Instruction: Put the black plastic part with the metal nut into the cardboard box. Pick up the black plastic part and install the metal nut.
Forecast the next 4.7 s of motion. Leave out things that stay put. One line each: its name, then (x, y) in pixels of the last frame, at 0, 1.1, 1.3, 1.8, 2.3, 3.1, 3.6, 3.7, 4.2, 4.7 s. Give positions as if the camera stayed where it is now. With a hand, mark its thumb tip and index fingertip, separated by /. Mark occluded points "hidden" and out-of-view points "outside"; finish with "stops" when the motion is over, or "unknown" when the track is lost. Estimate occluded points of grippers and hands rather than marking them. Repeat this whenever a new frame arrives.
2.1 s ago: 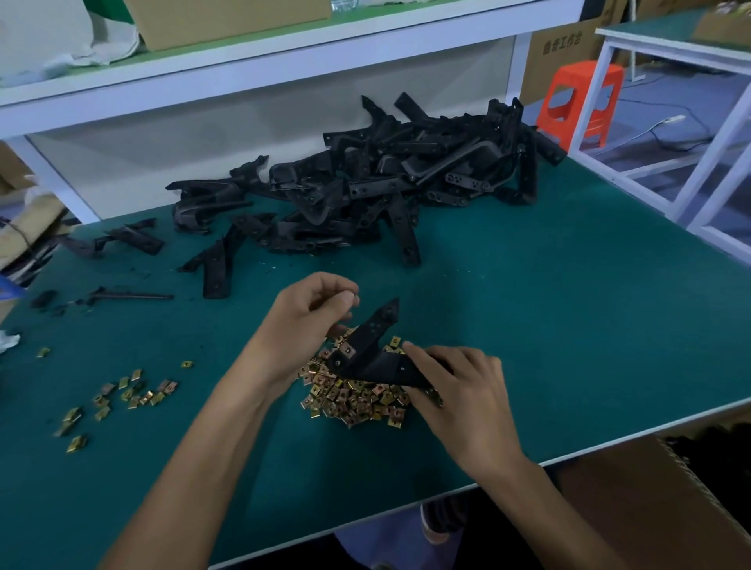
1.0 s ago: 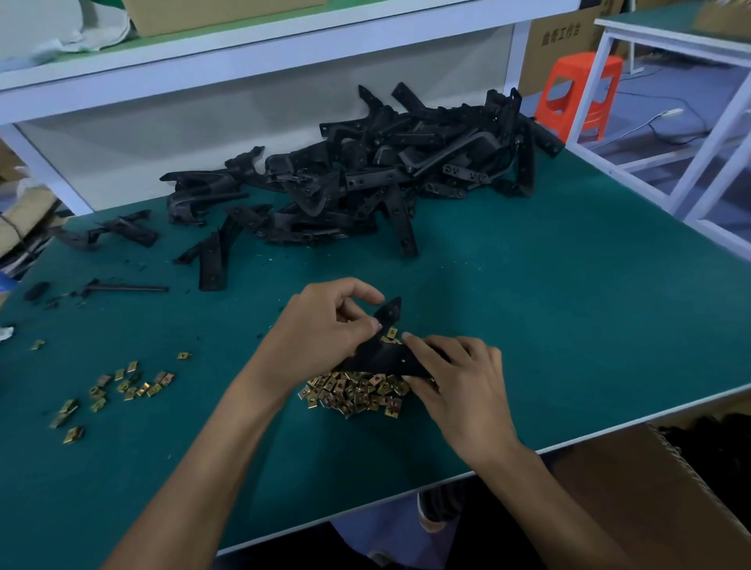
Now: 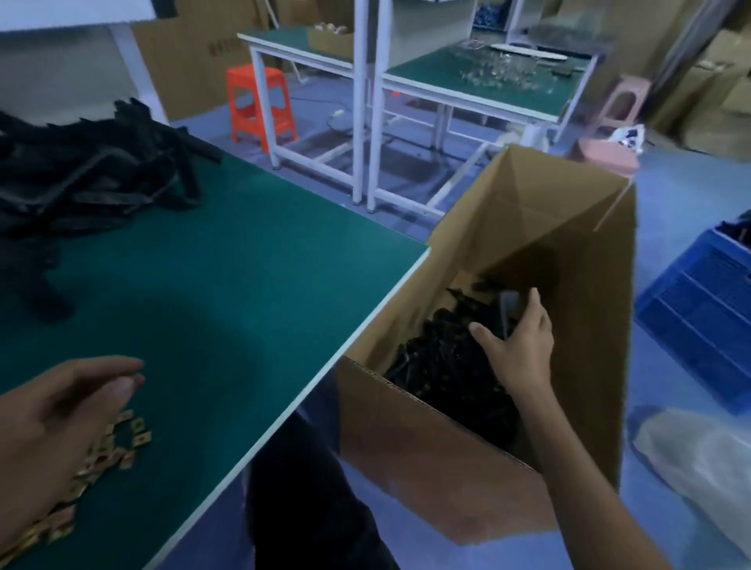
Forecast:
black plastic bracket: (29, 282) (17, 259) (73, 273) (56, 396) outside (6, 459) (14, 456) (19, 453) (18, 459) (9, 476)
left hand: (108, 395)/(116, 376) (48, 299)/(45, 318) (78, 358)/(64, 376) outside outside outside outside outside outside outside
right hand: (472, 323)/(531, 292) (149, 432)/(128, 424) (109, 404)/(121, 371) (43, 459)/(63, 404) outside/(48, 433) (8, 492)/(55, 438) (18, 493)/(66, 439) (11, 506)/(66, 439) (9, 521)/(66, 461) (6, 532)/(60, 467)

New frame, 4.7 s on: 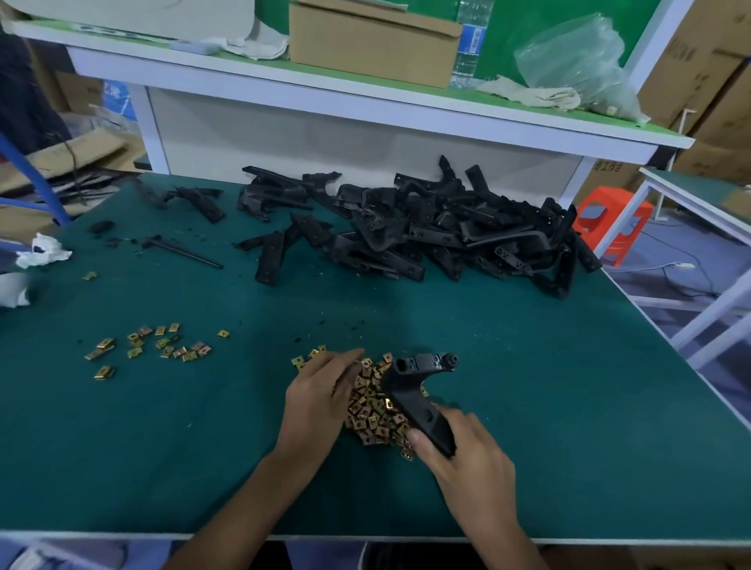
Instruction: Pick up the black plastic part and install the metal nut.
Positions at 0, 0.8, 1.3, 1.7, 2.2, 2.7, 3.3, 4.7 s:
black plastic bracket: (411, 397) (389, 410) (389, 410) (394, 409) (398, 406) (402, 396) (393, 405) (389, 413)
brass clip nut: hidden (366, 370) (369, 374) (371, 375) (374, 382) (388, 369) (372, 381) hidden
left hand: (356, 369)/(359, 351) (358, 371)/(369, 360) (365, 379)/(370, 364) (366, 379)/(373, 366) (380, 391)/(379, 366) (315, 360)/(311, 358) (356, 337)/(366, 333) (391, 366)/(403, 350)
right hand: (414, 435)/(428, 416) (398, 440)/(418, 412) (402, 436)/(421, 411) (405, 436)/(425, 409) (408, 434)/(426, 409) (413, 424)/(432, 404) (404, 432)/(425, 409) (399, 438)/(420, 412)

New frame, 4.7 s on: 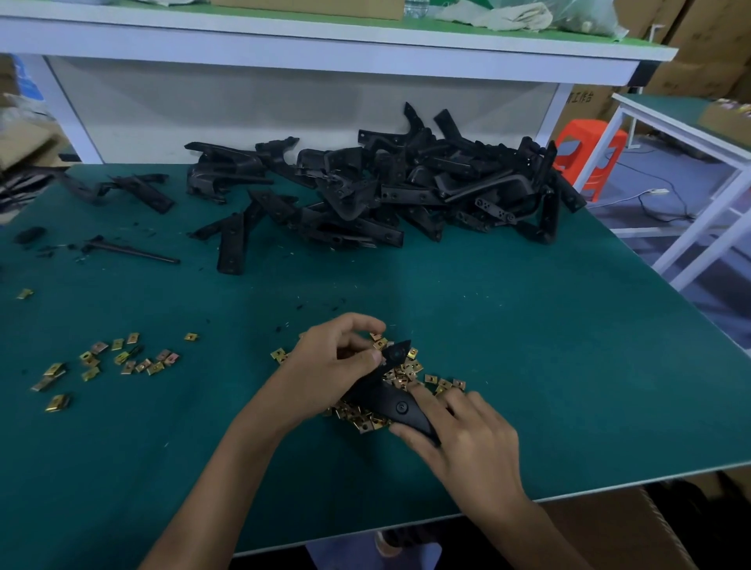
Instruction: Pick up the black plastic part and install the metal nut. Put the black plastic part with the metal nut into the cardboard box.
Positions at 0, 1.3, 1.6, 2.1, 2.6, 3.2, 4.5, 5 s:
black plastic bracket: (383, 396) (393, 389) (382, 391) (381, 396) (380, 396) (379, 398) (387, 398) (431, 393)
brass clip nut: hidden (368, 363) (356, 369) (354, 373) (352, 374) (349, 376) hidden hidden
brass clip nut: hidden hidden hidden (345, 318) (338, 319) (362, 334) (384, 356) (435, 347)
left hand: (378, 347)/(388, 328) (372, 323)/(368, 315) (378, 332)/(375, 329) (347, 325)/(346, 311) (327, 319)/(337, 313) (359, 332)/(369, 324) (389, 368)/(384, 346) (428, 367)/(432, 340)
right hand: (397, 420)/(416, 388) (406, 416)/(425, 388) (402, 414)/(418, 385) (398, 420)/(417, 388) (398, 422)/(415, 390) (396, 423)/(413, 391) (397, 423)/(416, 389) (433, 417)/(454, 388)

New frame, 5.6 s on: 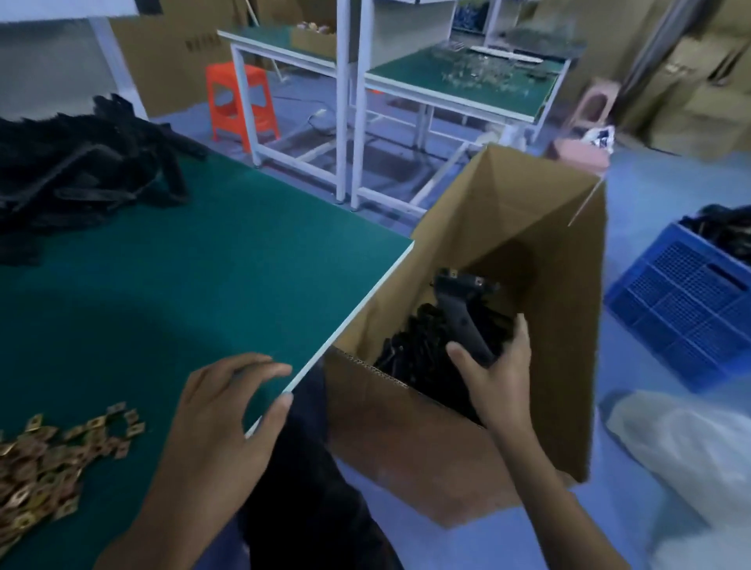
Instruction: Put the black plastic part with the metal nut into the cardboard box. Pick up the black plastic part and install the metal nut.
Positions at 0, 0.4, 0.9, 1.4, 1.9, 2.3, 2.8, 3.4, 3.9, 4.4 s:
left hand: (283, 399)/(284, 376) (167, 416)/(170, 401) outside outside outside outside outside outside outside outside
right hand: (454, 347)/(510, 317) (314, 349)/(318, 320) (127, 426)/(130, 422) (125, 425)/(127, 426) (97, 465)/(77, 390) (32, 569)/(41, 487) outside/(84, 467) (17, 538)/(89, 465) (14, 541)/(89, 464) (12, 553)/(88, 472)

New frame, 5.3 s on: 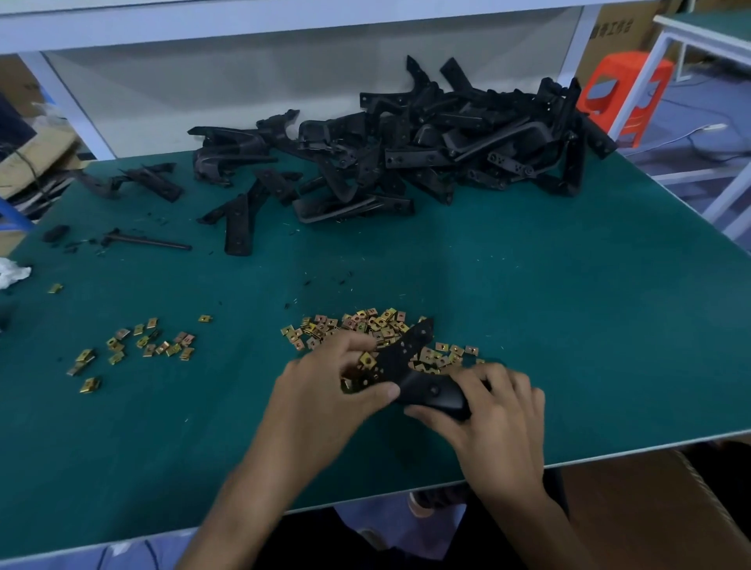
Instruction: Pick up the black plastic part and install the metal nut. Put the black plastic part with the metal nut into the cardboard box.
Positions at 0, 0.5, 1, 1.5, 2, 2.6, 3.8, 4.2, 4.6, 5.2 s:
black plastic bracket: (405, 382) (405, 378) (436, 365) (428, 368) (408, 378) (404, 380) (388, 398) (412, 381) (460, 388) outside
brass clip nut: (367, 361) (375, 363) (420, 344) (411, 345) (387, 360) (382, 362) (364, 396) (375, 363) hidden hidden
brass clip nut: hidden hidden hidden hidden (383, 310) (387, 309) (397, 363) (404, 338) (451, 340) hidden
left hand: (394, 384)/(378, 344) (391, 370)/(373, 352) (408, 300)/(410, 297) (401, 293)/(396, 293) (374, 312)/(383, 302) (382, 309)/(389, 310) (394, 359)/(416, 331) (419, 355)/(402, 336) (466, 362)/(451, 346) (684, 525)/(689, 525)
right hand: (414, 402)/(444, 380) (418, 399)/(446, 375) (443, 385)/(470, 364) (437, 385)/(465, 365) (423, 396)/(453, 370) (420, 398)/(451, 370) (407, 414)/(434, 382) (417, 400)/(446, 375) (455, 409)/(480, 385) outside

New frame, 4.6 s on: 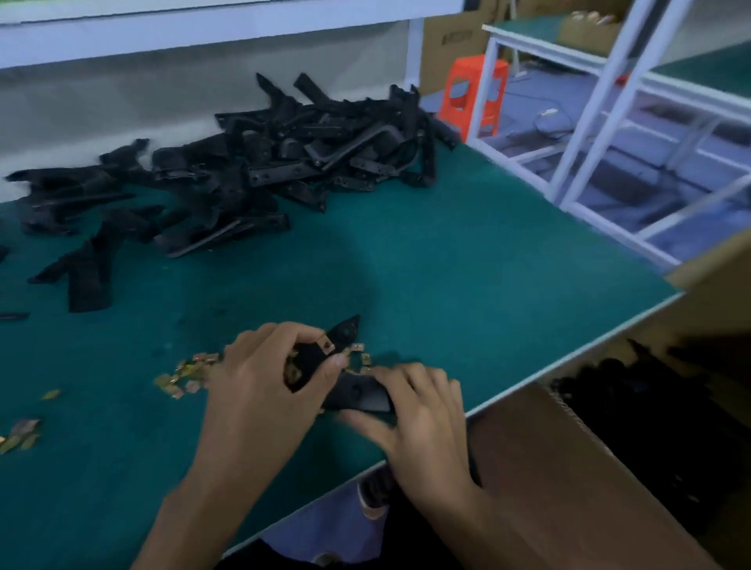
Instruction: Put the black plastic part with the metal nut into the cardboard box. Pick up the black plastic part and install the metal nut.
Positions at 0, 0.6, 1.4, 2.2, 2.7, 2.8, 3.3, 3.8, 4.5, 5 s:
black plastic bracket: (343, 388) outside hidden hidden hidden hidden hidden hidden hidden hidden
black plastic bracket: (214, 202) (214, 202) (214, 202) (212, 194) (223, 240) (226, 253) (250, 359) (345, 330) (332, 338) (329, 340)
left hand: (338, 362)/(322, 350) (524, 450)/(531, 448) (210, 256)/(196, 247) (223, 223)/(205, 214) unknown
right hand: (341, 409)/(369, 378) outside (370, 371)/(365, 366) (363, 371)/(360, 373) (381, 364)/(383, 370) (376, 367)/(376, 372) (319, 409)/(361, 314) (345, 367)/(368, 323) (336, 375)/(356, 333) (335, 379)/(351, 335)

